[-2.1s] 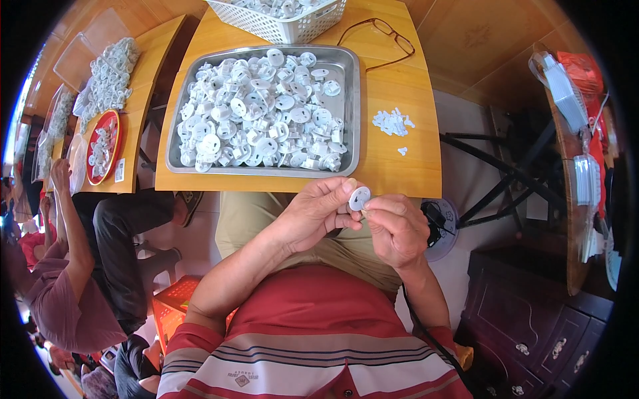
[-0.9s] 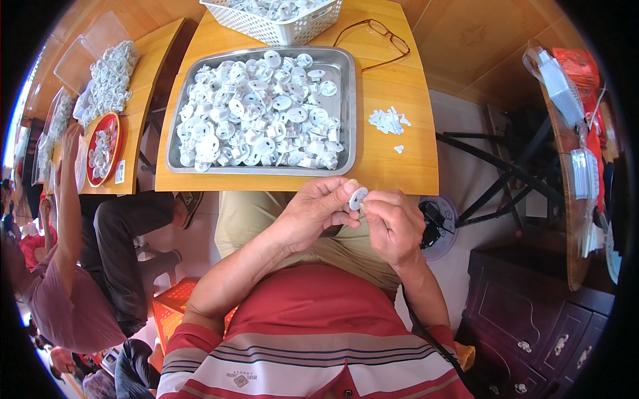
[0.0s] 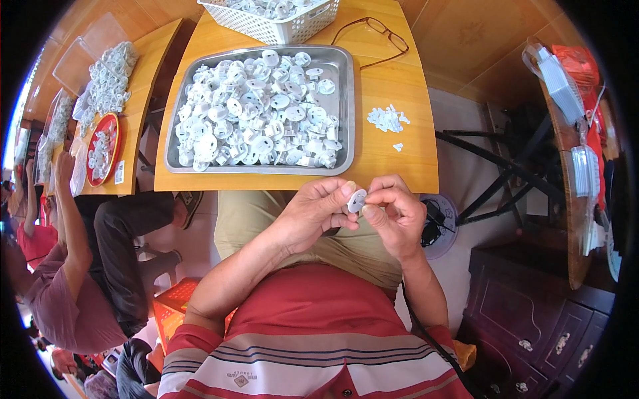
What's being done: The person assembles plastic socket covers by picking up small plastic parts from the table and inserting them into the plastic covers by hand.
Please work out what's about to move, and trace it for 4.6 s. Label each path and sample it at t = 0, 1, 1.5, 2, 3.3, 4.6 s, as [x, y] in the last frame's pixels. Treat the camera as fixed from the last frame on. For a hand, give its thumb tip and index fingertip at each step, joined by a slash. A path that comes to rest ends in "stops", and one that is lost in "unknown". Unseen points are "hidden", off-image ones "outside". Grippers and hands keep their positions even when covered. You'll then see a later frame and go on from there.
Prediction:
left hand: [345, 183]/[361, 195] [344, 185]/[360, 195] [341, 186]/[356, 195] [342, 191]/[355, 200] [325, 60]/[322, 62] [326, 71]/[318, 71]
right hand: [362, 209]/[367, 200] [359, 207]/[366, 201] [401, 160]/[404, 149] [402, 162]/[408, 152] [403, 192]/[406, 192] [409, 185]/[412, 181]

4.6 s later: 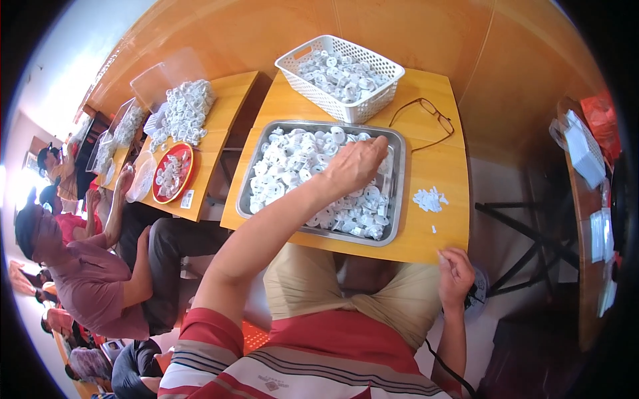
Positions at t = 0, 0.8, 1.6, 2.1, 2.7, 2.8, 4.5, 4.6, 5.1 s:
round white plastic socket cover: hidden [390, 200] [378, 218] [365, 118] [376, 205] [376, 206] [384, 240] [384, 241] [386, 248]
left hand: [383, 154]/[377, 152] [395, 210]/[389, 198] [382, 228]/[383, 213] [367, 129]/[362, 115] [378, 215]/[379, 201] [377, 217]/[379, 204] [380, 251]/[386, 226] [379, 250]/[385, 226] [380, 260]/[387, 238]
right hand: [441, 258]/[444, 255] [454, 248]/[455, 247] [456, 240]/[456, 237] [451, 247]/[451, 246] [448, 250]/[449, 251] [448, 249]/[449, 251] [406, 253]/[411, 249] [399, 252]/[404, 248] [392, 253]/[398, 250]

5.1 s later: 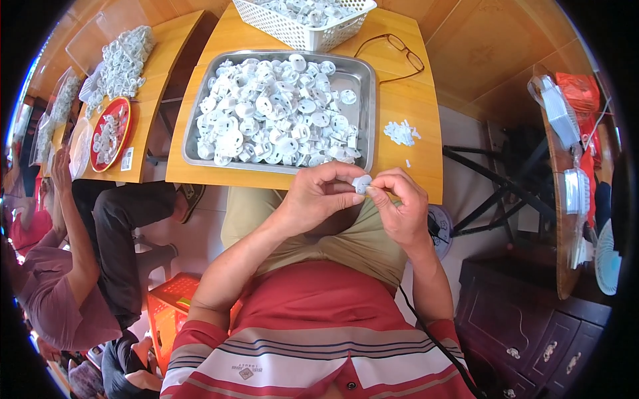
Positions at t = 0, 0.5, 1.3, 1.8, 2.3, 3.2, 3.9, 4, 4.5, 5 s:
round white plastic socket cover: [361, 184] [362, 189] [362, 194] [362, 197] [364, 201] [367, 207] stops
left hand: [357, 198]/[362, 173] [360, 202]/[366, 180] [360, 207]/[367, 185] [361, 209]/[368, 188] unknown
right hand: [370, 189]/[377, 186] [370, 192]/[378, 191] [369, 199]/[376, 197] [369, 200]/[372, 197] [373, 204]/[373, 200] [375, 205]/[376, 205] [376, 206]/[382, 206] [374, 206]/[381, 207] [378, 208]/[376, 210] [374, 205]/[375, 207]

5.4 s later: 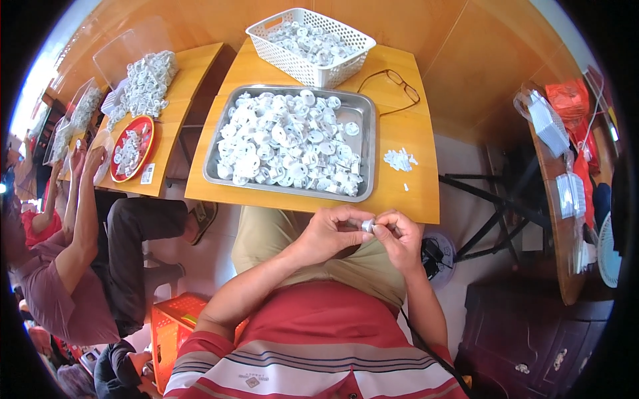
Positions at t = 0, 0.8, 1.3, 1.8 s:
round white plastic socket cover: [368, 225] [363, 236] [365, 238] [345, 153]
left hand: [367, 235]/[373, 218] [357, 237]/[363, 216] [359, 241]/[365, 224] [349, 163]/[347, 146]
right hand: [375, 226]/[376, 226] [357, 245]/[366, 224] [358, 250]/[369, 229] [378, 244]/[386, 228]

